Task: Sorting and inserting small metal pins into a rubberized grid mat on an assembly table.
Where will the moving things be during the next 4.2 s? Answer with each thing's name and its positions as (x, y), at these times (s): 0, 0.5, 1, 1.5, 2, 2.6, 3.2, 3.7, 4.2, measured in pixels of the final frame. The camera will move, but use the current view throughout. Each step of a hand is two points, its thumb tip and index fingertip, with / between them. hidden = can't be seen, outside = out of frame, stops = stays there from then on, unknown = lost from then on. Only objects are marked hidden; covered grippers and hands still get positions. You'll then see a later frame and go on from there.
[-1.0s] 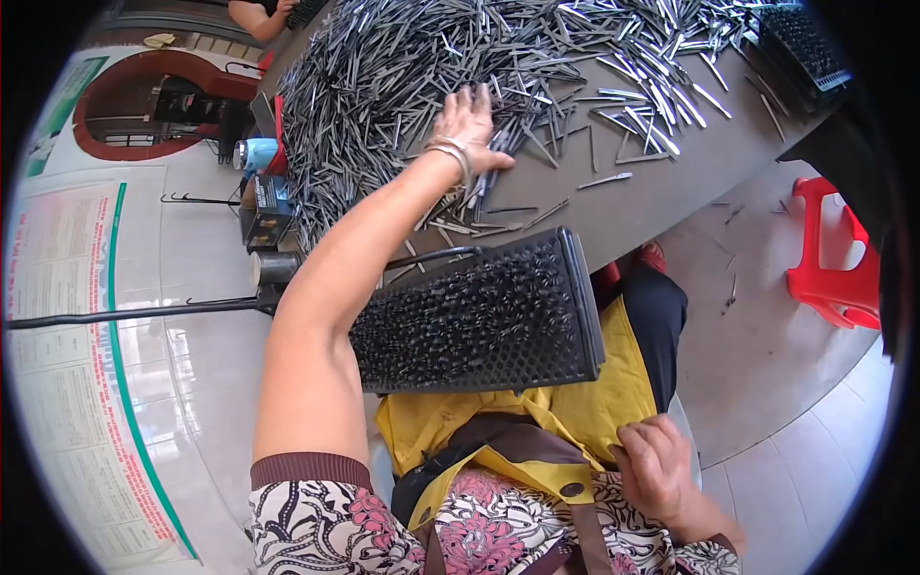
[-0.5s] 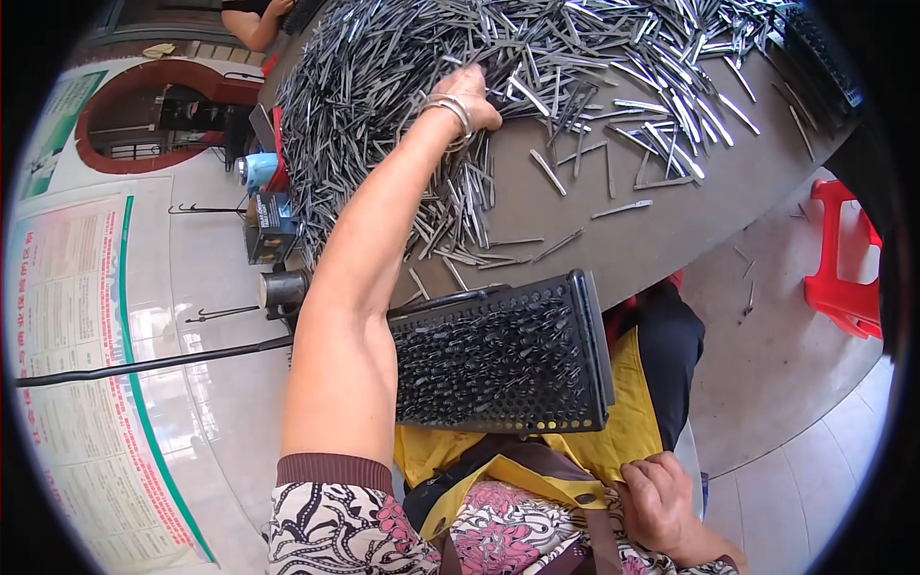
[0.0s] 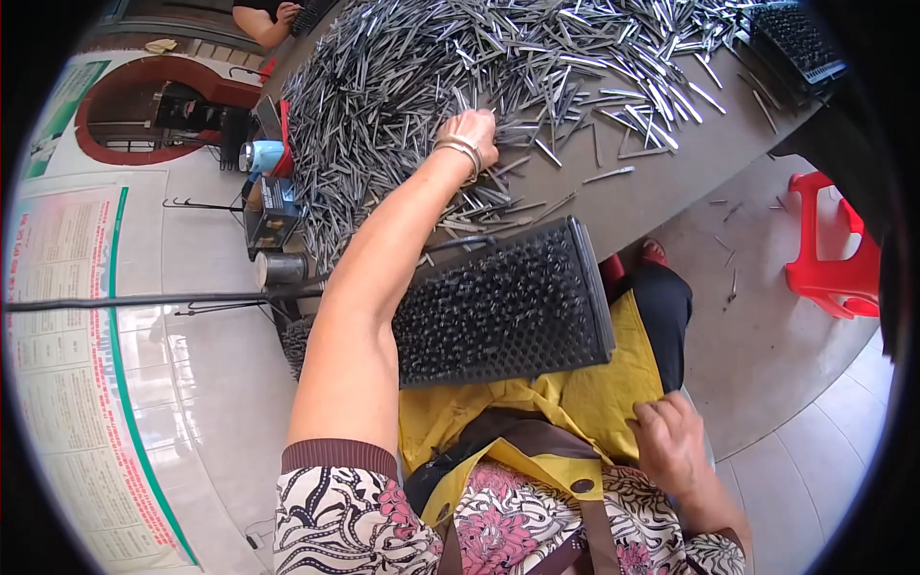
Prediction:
bundle of metal pins: (474, 121) (396, 84) (394, 101) (439, 434) (488, 480) (476, 435) (485, 408) (495, 418) (479, 439)
left hand: (485, 143)/(481, 129) (409, 98)/(400, 99) (381, 72)/(389, 80) (452, 441)/(456, 432) (506, 486)/(524, 473) (477, 412)/(481, 418) (488, 406)/(480, 399) (486, 415)/(485, 406) (496, 436)/(492, 425)
right hand: (640, 427)/(641, 411) (691, 463)/(707, 442) (698, 450)/(715, 431) (589, 445)/(616, 398) (458, 445)/(469, 437) (516, 423)/(498, 417) (523, 405)/(501, 401) (529, 416)/(502, 394) (504, 432)/(502, 421)

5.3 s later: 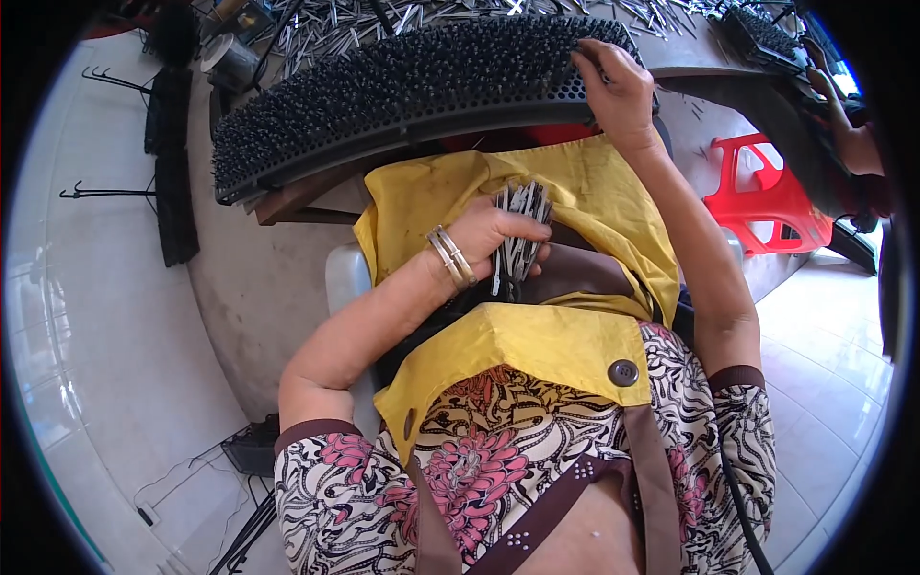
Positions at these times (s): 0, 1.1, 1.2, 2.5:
bundle of metal pins: (519, 234) (498, 216) (498, 215) (508, 212)
single metal pin: hidden (533, 215) (533, 214) (572, 53)
left hand: (546, 227)/(546, 213) (526, 212)/(522, 197) (526, 210)/(521, 197) (538, 200)/(537, 187)
right hand: (576, 54)/(580, 41) (546, 185)/(543, 190) (549, 185)/(545, 190) (579, 45)/(581, 41)

